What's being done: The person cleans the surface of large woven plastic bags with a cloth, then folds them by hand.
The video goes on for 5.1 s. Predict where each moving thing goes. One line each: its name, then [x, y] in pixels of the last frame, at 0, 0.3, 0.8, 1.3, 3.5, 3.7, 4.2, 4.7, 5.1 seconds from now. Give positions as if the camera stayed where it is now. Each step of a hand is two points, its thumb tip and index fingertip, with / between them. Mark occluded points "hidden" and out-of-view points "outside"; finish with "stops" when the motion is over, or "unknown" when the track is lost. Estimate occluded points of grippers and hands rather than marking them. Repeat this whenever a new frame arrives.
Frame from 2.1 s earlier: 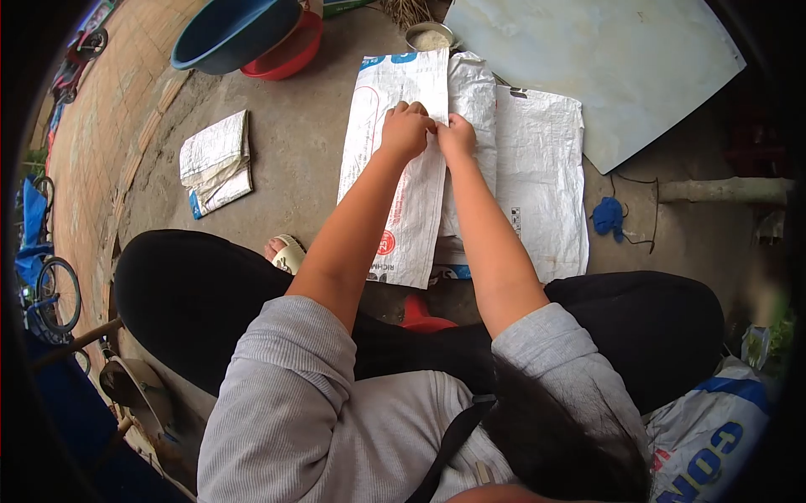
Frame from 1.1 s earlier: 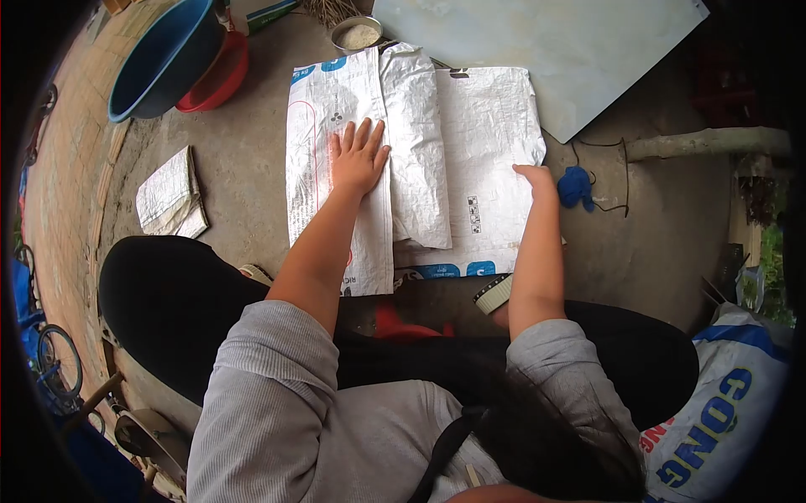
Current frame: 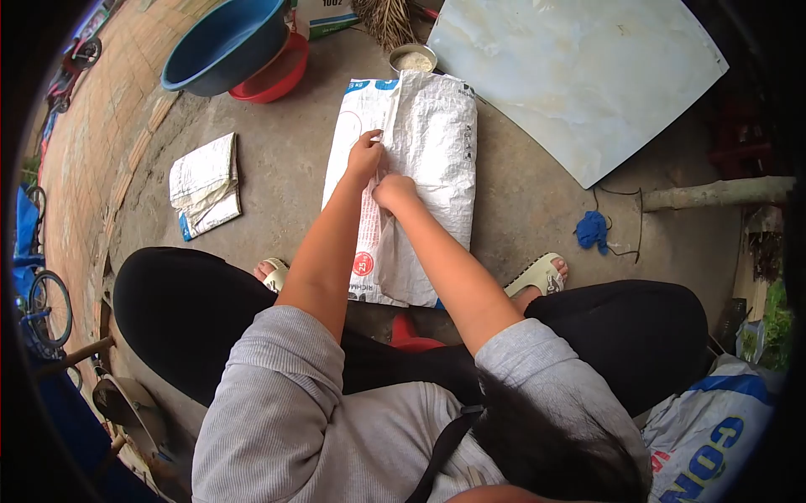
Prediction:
white woven sack with blue trim: [409, 189] [400, 189] [400, 190] [393, 187] [392, 206] stops
woven feed sack with pig print: [205, 186] [205, 186] [205, 186] [205, 186] [495, 118] [503, 124] [469, 106] [490, 117] [483, 100]
left hand: [380, 147]/[381, 132] [397, 116]/[400, 94] [406, 149]/[402, 128] [357, 145]/[339, 130] [444, 108]/[429, 114] [417, 94]/[414, 99] [344, 52]/[331, 60] outside outside
right hand: [377, 182]/[391, 180] [366, 184]/[369, 188] [417, 152]/[413, 155] [391, 161]/[404, 138] [488, 126]/[465, 109] [556, 153]/[531, 126] [566, 126]/[563, 104] [539, 105]/[543, 74] [534, 44]/[531, 52]

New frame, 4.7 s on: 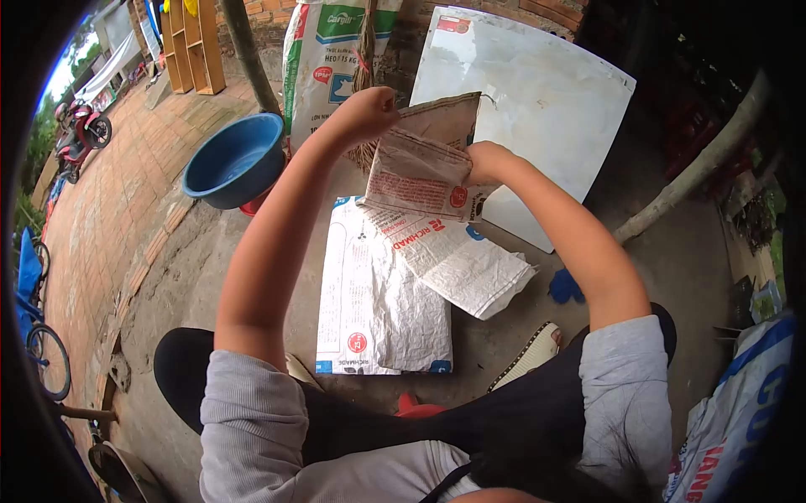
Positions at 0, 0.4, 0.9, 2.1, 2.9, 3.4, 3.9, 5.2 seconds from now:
woven feed sack with pig print: [435, 207] [426, 196] [446, 216] [412, 211] [384, 231] [396, 283] [414, 290] [407, 297]
blue cleaning cloth: [564, 287] [564, 287] [564, 287] [564, 287] [564, 287] [564, 287] [564, 287] [395, 245]
left hand: [392, 120]/[381, 122] [350, 115]/[332, 120] [436, 156]/[405, 115] [258, 125]/[271, 134] [240, 241]/[202, 265] [343, 224]/[342, 198] [412, 267]/[405, 246] [391, 262]/[379, 242]
right hand: [472, 191]/[472, 167] [448, 151]/[451, 155] [441, 75]/[414, 93] [457, 177]/[463, 180] [449, 298]/[446, 284] [424, 270]/[437, 250] [475, 253]/[474, 240] [381, 258]/[378, 239]

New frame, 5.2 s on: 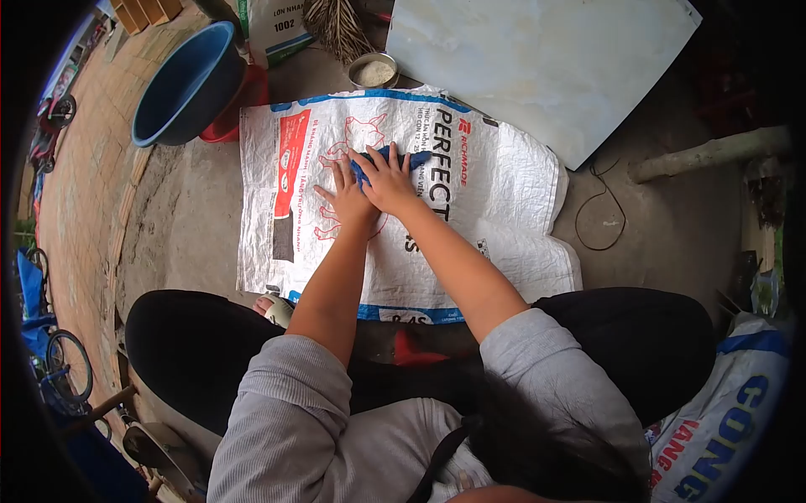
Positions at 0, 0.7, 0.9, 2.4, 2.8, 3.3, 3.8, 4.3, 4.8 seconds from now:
blue cleaning cloth: [382, 163] [550, 163] [435, 124] [553, 190] [423, 168] [523, 149] [301, 152] [356, 125] [298, 134]
right hand: [366, 180]/[359, 156] [553, 169]/[561, 147] [446, 137]/[448, 114] [544, 196]/[550, 173] [429, 194]/[404, 179] [518, 159]/[526, 135] [320, 142]/[325, 113] [361, 166]/[372, 138] unknown

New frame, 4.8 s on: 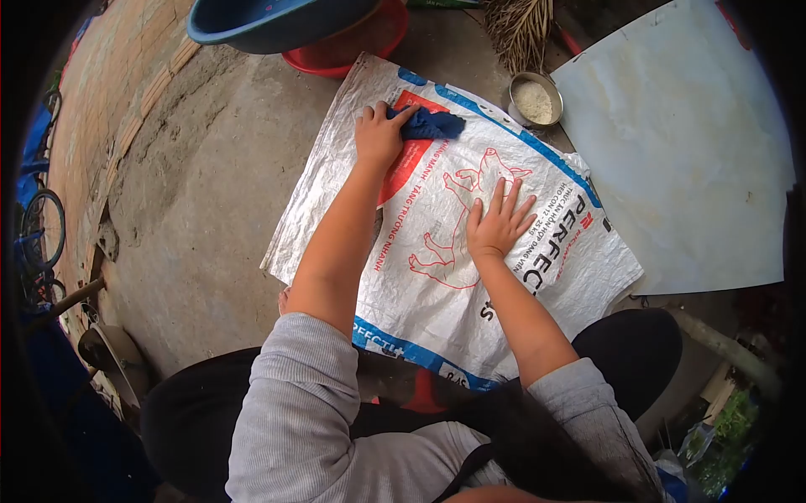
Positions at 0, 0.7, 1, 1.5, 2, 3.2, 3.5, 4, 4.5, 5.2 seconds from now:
blue cleaning cloth: [426, 123] [473, 160] [423, 124] [300, 162] [420, 186] [298, 212] [534, 183] [488, 268] [602, 317] [479, 301]
left hand: [392, 128]/[414, 107] [478, 189]/[496, 170] [427, 160]/[440, 133] [331, 179]/[322, 144] [427, 218]/[438, 197] [293, 207]/[284, 190] [509, 195]/[526, 154] [442, 216]/[437, 186] [440, 210]/[434, 179] [432, 214]/[430, 183]

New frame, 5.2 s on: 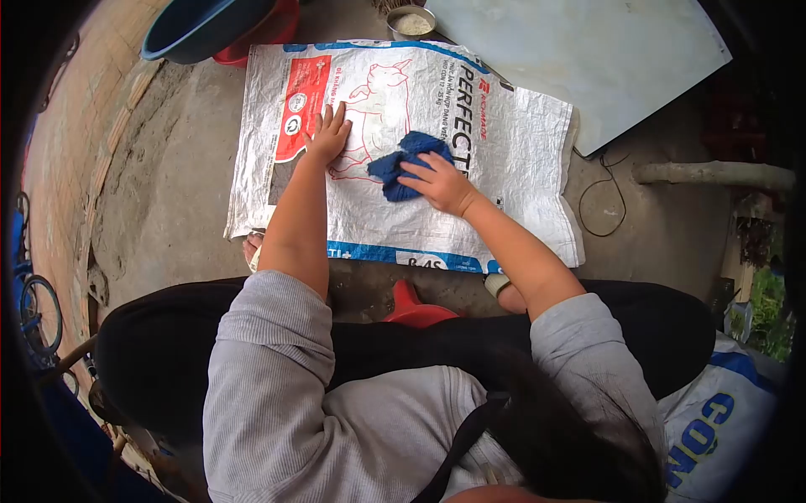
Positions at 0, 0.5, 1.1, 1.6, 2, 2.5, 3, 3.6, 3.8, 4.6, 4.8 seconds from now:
woven feed sack with pig print: [403, 157] [401, 153] [394, 142] outside outside outside [432, 78] [388, 141] [389, 164] stops
blue cleaning cloth: [408, 166] [486, 119] [422, 197] outside [565, 47] hidden [682, 8] [399, 64] [395, 100] [442, 49] [411, 81]
left hand: [350, 123]/[342, 103] [363, 137]/[352, 126] [344, 240]/[383, 201] outside unknown
right hand: [425, 188]/[405, 180] [492, 122]/[496, 113] [436, 246]/[414, 230] [553, 10]/outside [542, 48]/[530, 27] unknown

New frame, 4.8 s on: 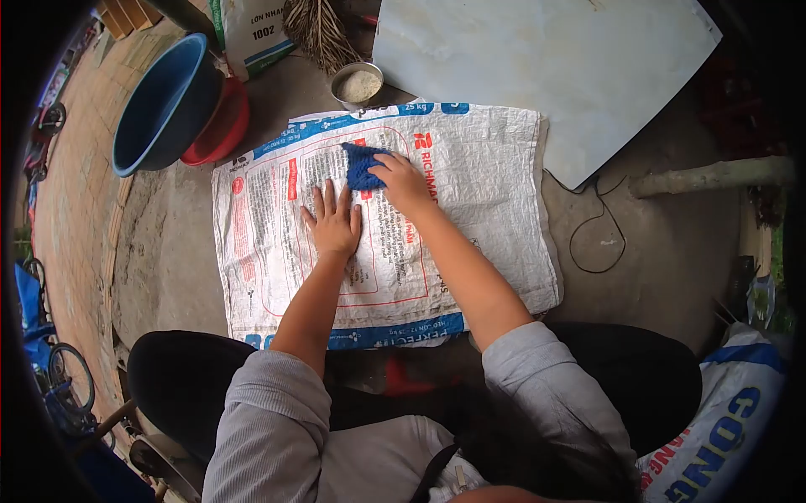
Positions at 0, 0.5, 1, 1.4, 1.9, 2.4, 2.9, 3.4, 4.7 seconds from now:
blue cleaning cloth: [364, 166] [459, 132] [241, 218] [304, 173] [216, 200] [291, 153] [258, 163] [239, 186] [250, 228]
left hand: [356, 208]/[346, 190] [349, 192]/[337, 174] [225, 203]/[217, 197] [325, 201]/[324, 183] [218, 209]/[215, 198] [291, 175]/[295, 157] [271, 179]/[269, 162] [246, 202]/[243, 188] [241, 226]/[236, 215]
right hand: [390, 182]/[376, 168] [455, 151]/[463, 135] [322, 199]/[330, 147] [334, 197]/[337, 163] unknown

